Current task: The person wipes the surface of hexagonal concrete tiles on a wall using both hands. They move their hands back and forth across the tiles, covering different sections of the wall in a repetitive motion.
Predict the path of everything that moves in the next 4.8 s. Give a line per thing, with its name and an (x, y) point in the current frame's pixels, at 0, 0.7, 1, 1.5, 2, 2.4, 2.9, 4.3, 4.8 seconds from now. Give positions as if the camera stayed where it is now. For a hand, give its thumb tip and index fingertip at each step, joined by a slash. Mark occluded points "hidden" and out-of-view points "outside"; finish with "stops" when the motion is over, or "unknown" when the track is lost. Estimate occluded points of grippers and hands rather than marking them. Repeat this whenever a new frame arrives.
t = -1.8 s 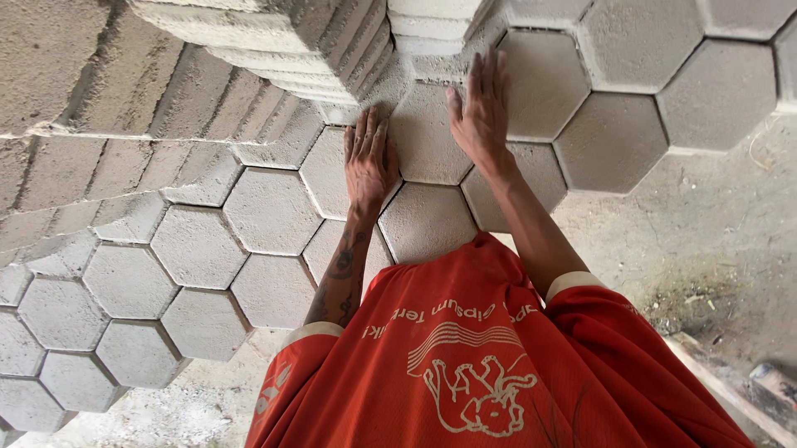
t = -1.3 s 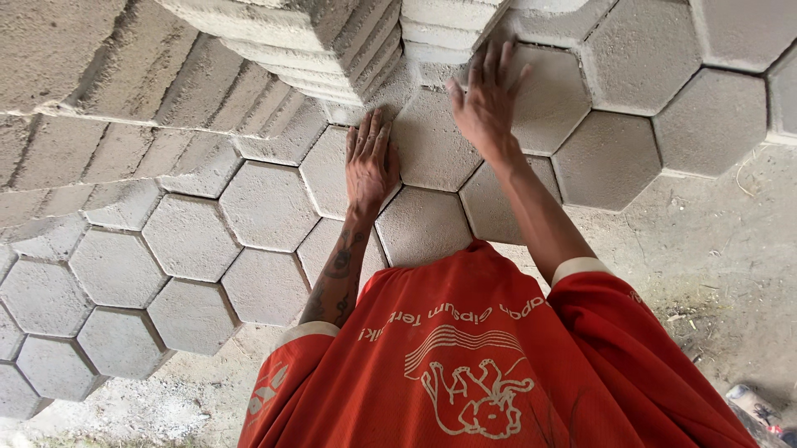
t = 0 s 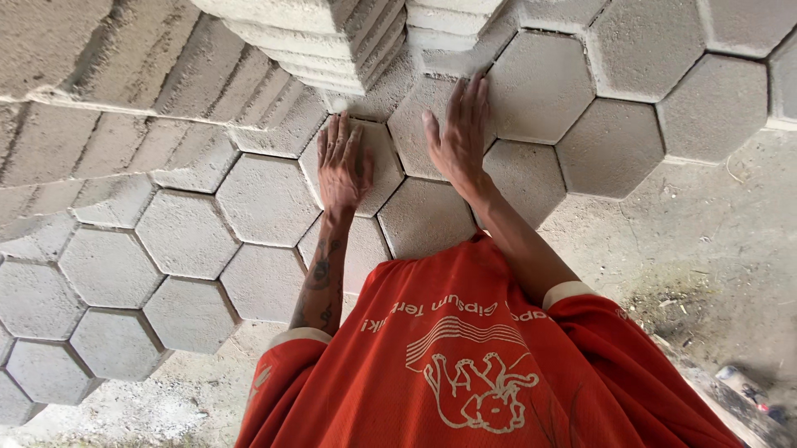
left hand: (367, 149)/(360, 126) (365, 150)/(361, 127) (362, 149)/(358, 126) (360, 148)/(358, 126) (360, 148)/(357, 123) (358, 148)/(355, 124) (356, 148)/(355, 124) (359, 150)/(356, 123) (343, 174)/(333, 147)
right hand: (428, 111)/(463, 78) (417, 151)/(445, 113) (431, 153)/(466, 120) (413, 111)/(453, 78) (414, 94)/(448, 61) (386, 97)/(399, 59) (381, 106)/(379, 71) (396, 176)/(395, 136) (398, 185)/(400, 145)

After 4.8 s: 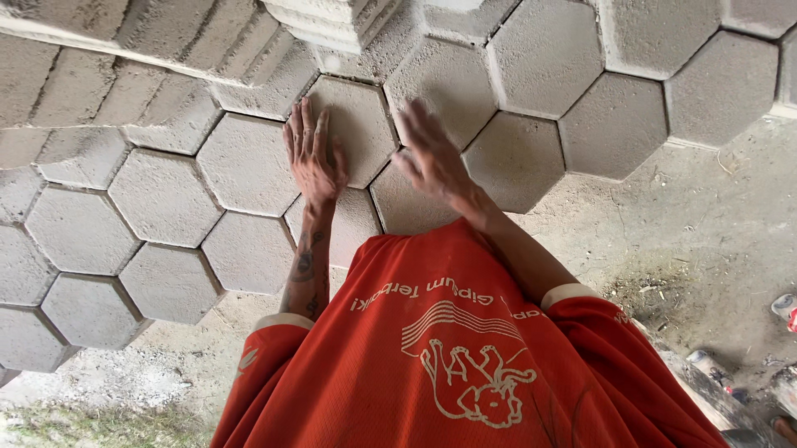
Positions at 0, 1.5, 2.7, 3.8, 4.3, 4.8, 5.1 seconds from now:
left hand: (336, 138)/(326, 108) (318, 138)/(316, 111) (322, 148)/(316, 118) (313, 158)/(309, 126) (313, 155)/(307, 121) (260, 140)/(248, 110) (255, 151)/(223, 111)
right hand: (394, 153)/(399, 109) (376, 90)/(387, 46) (381, 161)/(399, 121) (375, 182)/(409, 149) (370, 168)/(411, 143) (331, 173)/(358, 136) (323, 118)/(357, 85)

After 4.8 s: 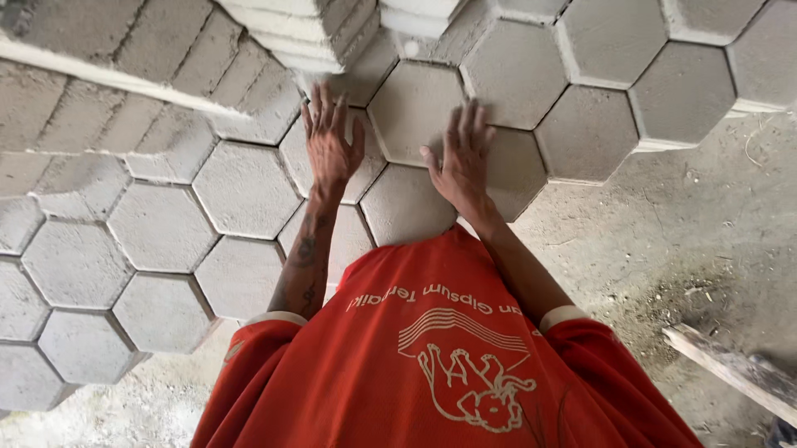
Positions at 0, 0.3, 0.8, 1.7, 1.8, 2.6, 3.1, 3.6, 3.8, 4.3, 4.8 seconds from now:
left hand: (356, 120)/(348, 91) (352, 131)/(329, 91) (346, 124)/(325, 88) (344, 121)/(325, 86) (345, 121)/(326, 86) (340, 124)/(327, 90) (342, 123)/(330, 92) (351, 127)/(329, 95) (367, 174)/(352, 142) (365, 149)/(323, 135) (394, 117)/(361, 81)
right hand: (424, 148)/(455, 108) (415, 97)/(451, 62) (393, 82)/(427, 49) (362, 73)/(372, 35) (361, 79)/(364, 40) (409, 106)/(434, 70) (422, 114)/(451, 82) (405, 129)/(420, 95) (413, 134)/(427, 99) stops

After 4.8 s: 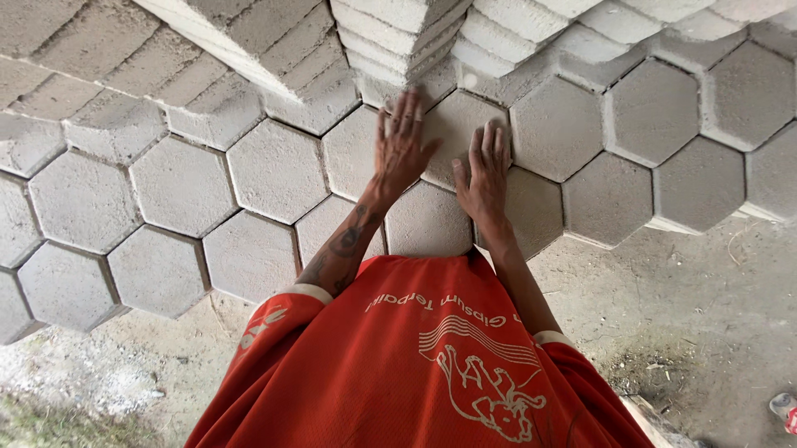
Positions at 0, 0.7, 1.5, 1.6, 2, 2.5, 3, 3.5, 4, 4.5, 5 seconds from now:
left hand: (443, 138)/(421, 97) (405, 125)/(385, 91) (354, 187)/(338, 159) (354, 183)/(339, 156) (354, 177)/(337, 155) (348, 185)/(333, 164) (336, 195)/(323, 166) (336, 201)/(322, 162) (336, 199)/(324, 157) (309, 177)/(282, 135) (236, 162)/(231, 131)
right hand: (457, 160)/(477, 130) (455, 157)/(477, 126) (411, 178)/(416, 146) (416, 177)/(416, 147) (413, 180)/(412, 152) (406, 186)/(411, 155) (382, 181)/(404, 156) (379, 175)/(407, 150) (377, 167)/(406, 142) (325, 162)/(336, 133) (289, 107)/(322, 88)

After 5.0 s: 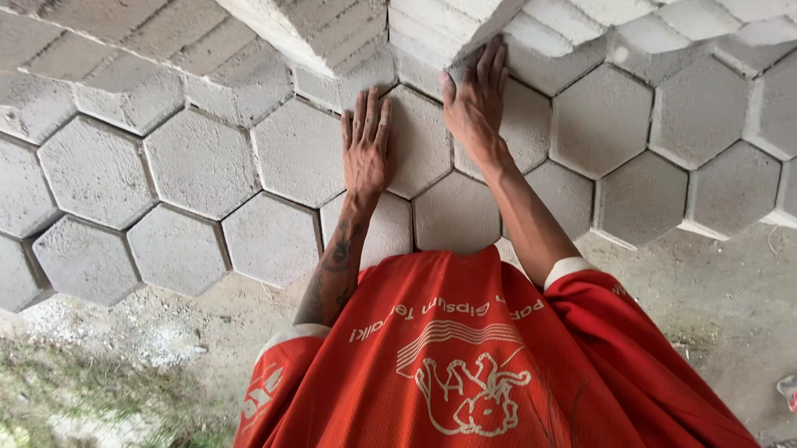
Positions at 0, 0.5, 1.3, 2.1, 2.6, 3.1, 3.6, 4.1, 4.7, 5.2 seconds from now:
left hand: (383, 133)/(387, 99) (389, 132)/(389, 99) (395, 134)/(393, 103) (389, 138)/(387, 107) (340, 150)/(325, 120) (333, 146)/(321, 118) (333, 145)/(322, 117) (317, 169)/(307, 143) (315, 181)/(305, 158) (309, 184)/(300, 159)
right hand: (444, 75)/(475, 55) (434, 141)/(459, 108) (461, 174)/(483, 135) (409, 171)/(438, 127) (380, 111)/(416, 76) (351, 108)/(364, 66) (366, 121)/(361, 88) (402, 166)/(424, 128) (399, 174)/(410, 138) (396, 178)/(407, 144)

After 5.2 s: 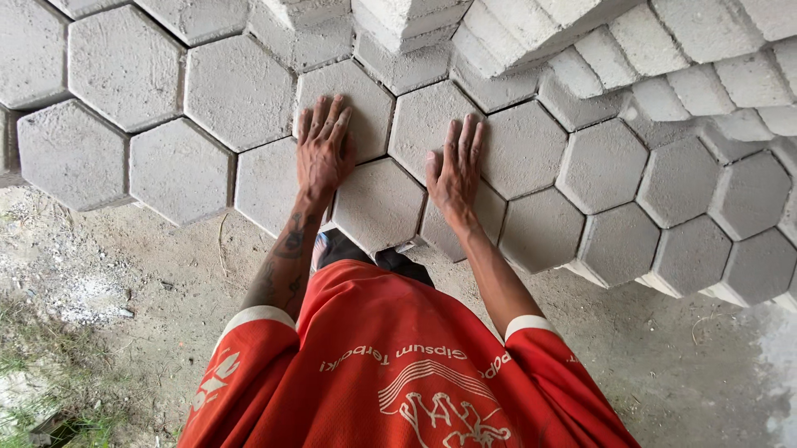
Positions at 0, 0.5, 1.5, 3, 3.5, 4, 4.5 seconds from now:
left hand: (349, 135)/(350, 107) (340, 143)/(340, 108) (319, 133)/(332, 108) (255, 75)/(254, 40) (252, 69)/(252, 37) (250, 72)/(253, 40) (213, 58)/(214, 24)
right hand: (432, 152)/(453, 122) (370, 149)/(403, 128) (341, 143)/(366, 126) (320, 39)/(372, 36) (307, 34)/(338, 8) (268, 59)/(274, 31) (288, 46)/(314, 22)

